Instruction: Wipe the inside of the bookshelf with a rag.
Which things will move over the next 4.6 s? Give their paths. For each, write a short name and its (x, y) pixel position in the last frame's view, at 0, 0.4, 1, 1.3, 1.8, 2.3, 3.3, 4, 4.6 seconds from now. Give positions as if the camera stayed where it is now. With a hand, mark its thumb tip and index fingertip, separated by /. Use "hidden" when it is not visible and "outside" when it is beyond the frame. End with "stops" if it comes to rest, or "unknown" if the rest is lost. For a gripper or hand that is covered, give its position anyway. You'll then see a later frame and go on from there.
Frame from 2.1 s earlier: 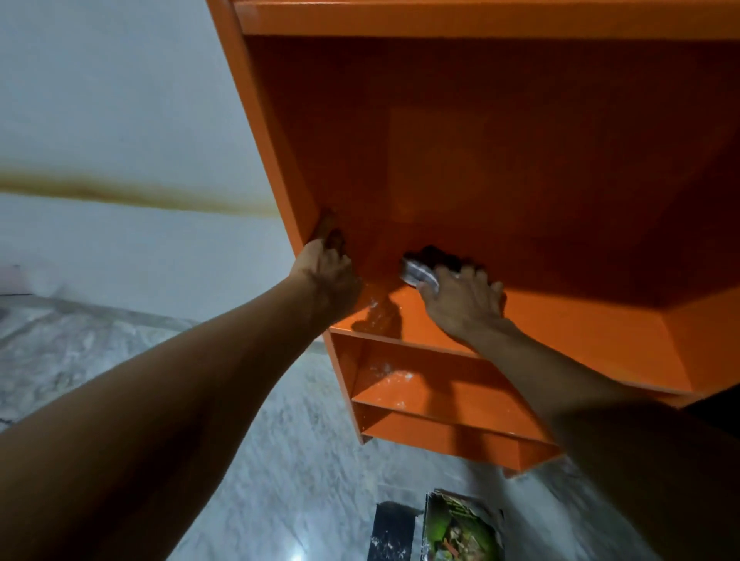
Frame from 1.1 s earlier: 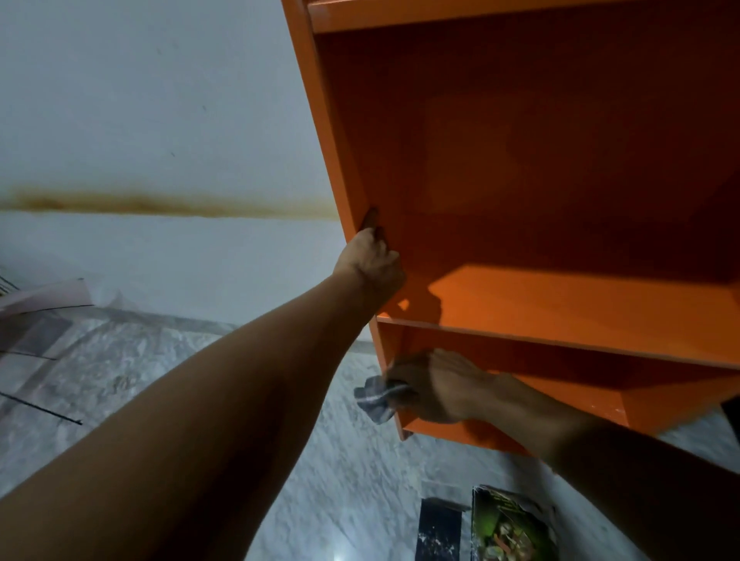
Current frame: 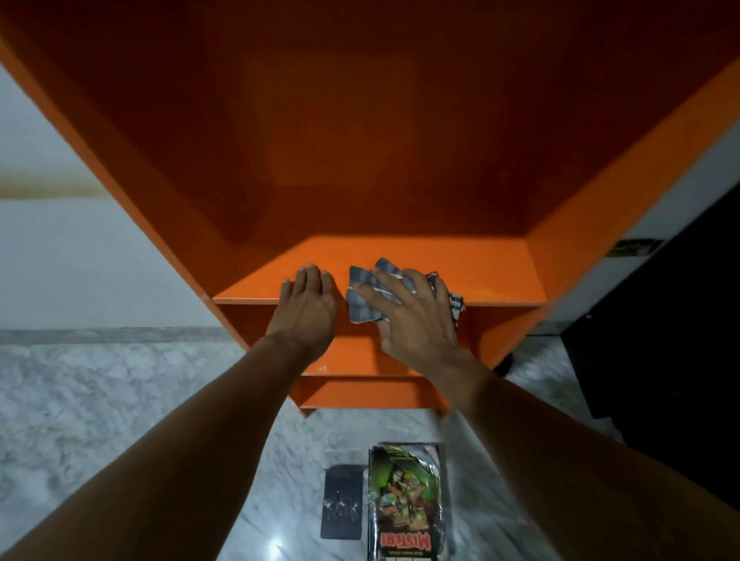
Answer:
gray plaid rag: (387, 289) (520, 294) (538, 330) (578, 407) (507, 341) (469, 349) (422, 353) (434, 342) (432, 327)
left hand: (328, 307)/(323, 271) (418, 299)/(426, 261) (439, 297)/(443, 264) (438, 298)/(443, 264) (488, 287)/(465, 328) (466, 338)/(439, 347) (411, 348)/(404, 355) (422, 339)/(421, 331) (405, 346)/(407, 332)
right hand: (384, 326)/(364, 291) (522, 333)/(509, 291) (533, 306)/(534, 287) (546, 355)/(553, 346) (526, 303)/(533, 307) (495, 314)/(490, 310) (433, 350)/(431, 342) (444, 343)/(448, 353) (445, 336)/(442, 330)

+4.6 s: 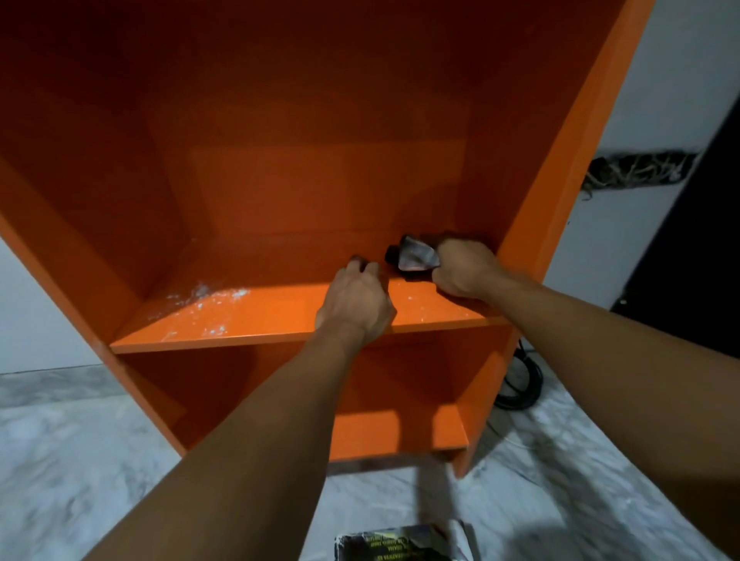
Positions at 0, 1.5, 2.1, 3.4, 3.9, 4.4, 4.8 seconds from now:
gray plaid rag: (416, 258) (369, 242) (268, 325) (127, 335) (133, 324) (185, 325) (273, 320)
left hand: (375, 291)/(377, 275) (291, 307)/(295, 312) (238, 292)/(246, 290) (93, 319)/(101, 278) (90, 317)/(90, 279) (103, 324)/(97, 301) (189, 330)/(195, 326)
right hand: (441, 268)/(433, 263) (377, 259)/(378, 242) (264, 338)/(280, 341) (120, 364)/(150, 351) (133, 349)/(134, 308) (150, 362)/(152, 339) (254, 363)/(252, 319)

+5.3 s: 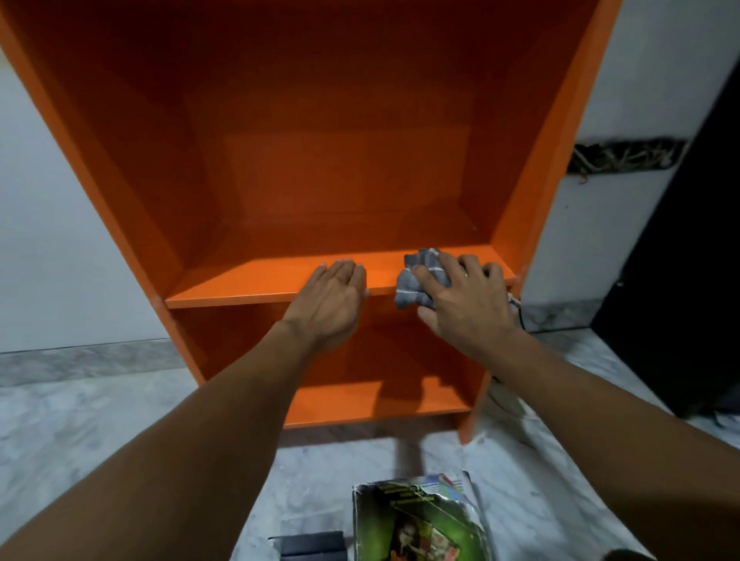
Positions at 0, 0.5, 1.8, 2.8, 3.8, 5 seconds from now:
gray plaid rag: (425, 279) (476, 277) (440, 395) (424, 411) (413, 408) (323, 375)
left hand: (364, 285)/(359, 273) (424, 282)/(418, 258) (405, 363)/(395, 376) (392, 391)/(396, 391) (380, 401)/(378, 399) (276, 422)/(285, 394)
right hand: (428, 315)/(430, 275) (478, 288)/(495, 261) (423, 352)/(418, 359) (410, 410)/(426, 402) (412, 425)/(406, 407) (322, 398)/(325, 382)

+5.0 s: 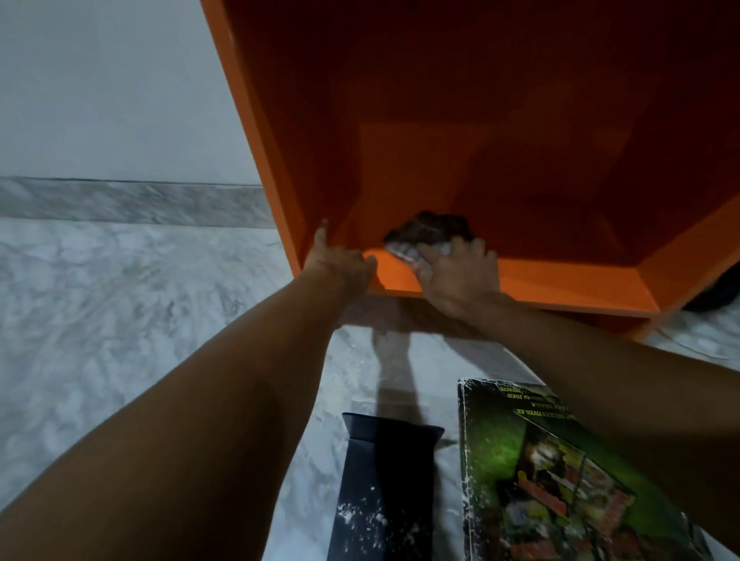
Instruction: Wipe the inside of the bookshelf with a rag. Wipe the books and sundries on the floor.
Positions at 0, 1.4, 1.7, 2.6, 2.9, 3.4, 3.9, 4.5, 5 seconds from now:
gray plaid rag: (425, 237) (332, 279) (336, 286) (624, 308) (635, 299) (678, 341) (688, 354) (683, 481) (655, 514)
left hand: (359, 280)/(373, 252) (277, 256)/(286, 234) (290, 266)/(296, 240) (539, 299)/(537, 273) (547, 303)/(553, 275) (620, 349)/(614, 273) (607, 309)/(616, 303) (598, 398)/(593, 373) (571, 450)/(559, 436)
right hand: (422, 265)/(425, 249) (346, 310)/(336, 286) (340, 317)/(328, 298) (630, 330)/(626, 309) (652, 332)/(630, 293) (617, 314)/(648, 302) (645, 312)/(652, 321) (666, 481)/(680, 474) (667, 499)/(716, 520)

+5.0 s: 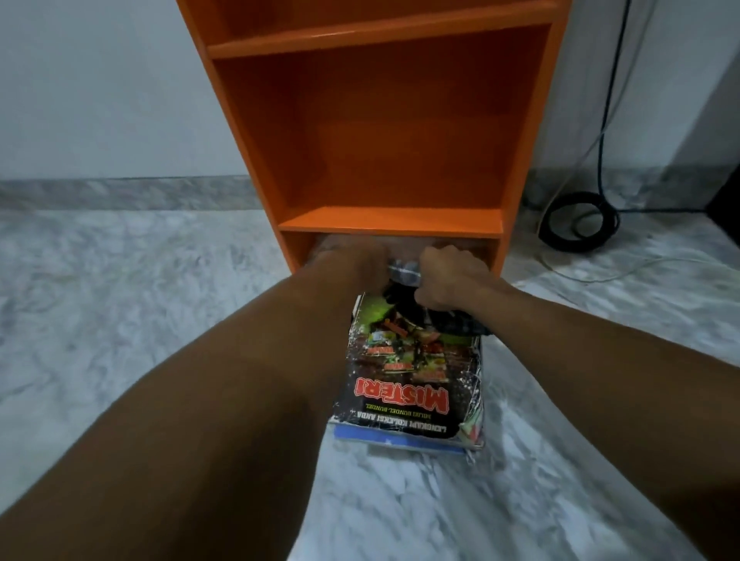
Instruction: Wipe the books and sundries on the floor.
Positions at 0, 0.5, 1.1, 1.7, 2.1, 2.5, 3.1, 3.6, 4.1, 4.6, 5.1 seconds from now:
gray plaid rag: (419, 301) (444, 286) (462, 279) (481, 119) (390, 114) (374, 154) (434, 118) (449, 88) (381, 202) (391, 334) (365, 290)
Misteri magazine: (410, 364) (420, 368) (424, 350) (440, 235) (409, 222) (414, 220) (398, 211) (395, 222) (390, 206) (416, 201) (437, 162)
left hand: (377, 270)/(382, 272) (402, 311)/(382, 300) (408, 278)/(407, 280) (402, 139)/(404, 152) (362, 137)/(372, 144) (366, 125)/(381, 146) (339, 93)/(370, 121) (343, 113)/(370, 140) (330, 101)/(361, 127) (356, 85)/(390, 117) (371, 50)/(413, 93)
right hand: (422, 291)/(431, 289) (444, 283)/(452, 271) (462, 282)/(467, 280) (461, 78)/(484, 81) (400, 157)/(386, 95) (388, 191)/(368, 126) (435, 155)/(426, 100) (459, 116)/(445, 88) (406, 206)/(379, 199) (418, 336)/(394, 331) (391, 301)/(363, 291)

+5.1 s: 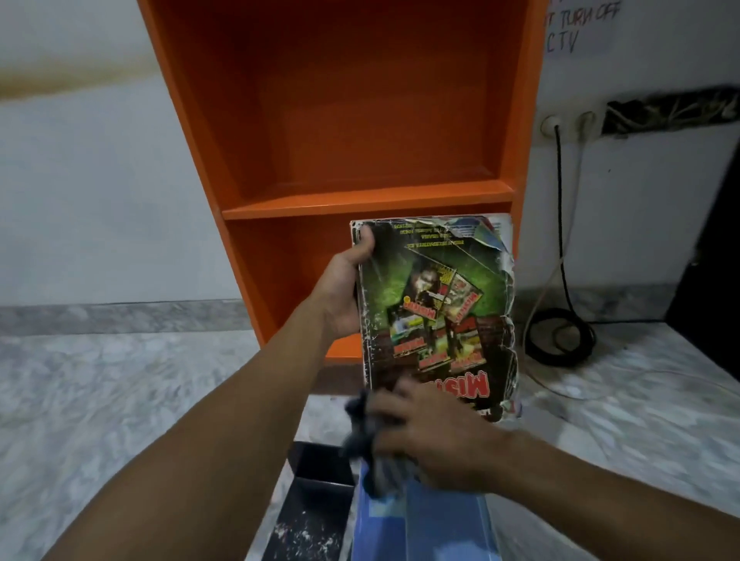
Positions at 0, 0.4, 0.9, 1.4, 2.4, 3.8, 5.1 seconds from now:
gray plaid rag: (376, 449) (394, 237) (403, 346) (495, 275) (473, 242) (379, 469) (439, 519)
Misteri magazine: (437, 317) (404, 344) (373, 305) (407, 285) (403, 292) (374, 260) (381, 268)
left hand: (373, 228)/(408, 256) (336, 243)/(373, 268) (323, 209)/(354, 232) (377, 194)/(371, 241) (366, 265)/(376, 239) (334, 223)/(352, 216) (314, 209)/(340, 220)
right hand: (404, 461)/(374, 451) (403, 268)/(387, 235) (410, 350)/(403, 324) (442, 296)/(446, 263) (471, 269)/(452, 226) (383, 475)/(354, 436) (391, 483)/(394, 432)

